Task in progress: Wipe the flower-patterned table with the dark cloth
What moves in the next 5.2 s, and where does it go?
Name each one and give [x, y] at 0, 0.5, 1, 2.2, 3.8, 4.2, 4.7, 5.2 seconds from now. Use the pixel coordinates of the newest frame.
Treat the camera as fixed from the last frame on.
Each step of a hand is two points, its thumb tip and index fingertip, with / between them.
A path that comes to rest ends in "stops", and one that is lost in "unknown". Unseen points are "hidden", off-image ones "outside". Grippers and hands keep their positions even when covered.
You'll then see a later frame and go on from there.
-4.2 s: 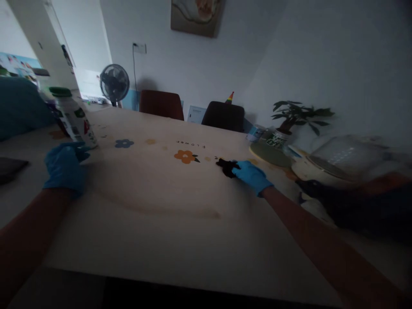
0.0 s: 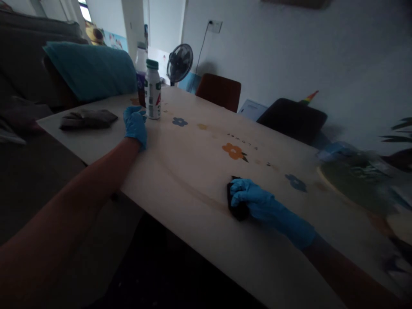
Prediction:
dark cloth: [237, 199] [278, 202] [249, 177] [166, 163] [280, 195] [273, 194] [252, 206] [276, 217]
right hand: [231, 197]/[232, 199] [285, 203]/[272, 197] [252, 172]/[248, 171] [159, 164]/[155, 163] [401, 250]/[367, 235] outside/[382, 248] [403, 258]/[365, 245] unknown

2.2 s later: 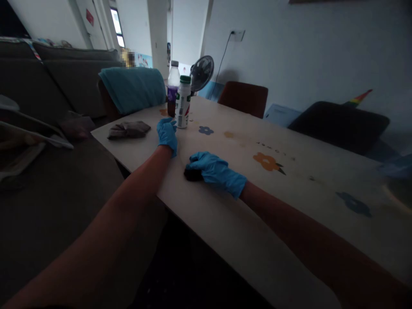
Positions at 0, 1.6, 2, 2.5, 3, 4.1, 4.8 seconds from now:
dark cloth: [194, 173] [334, 218] [321, 216] [295, 228] [328, 246] [371, 238] [327, 248]
right hand: [188, 173]/[184, 172] outside outside outside unknown

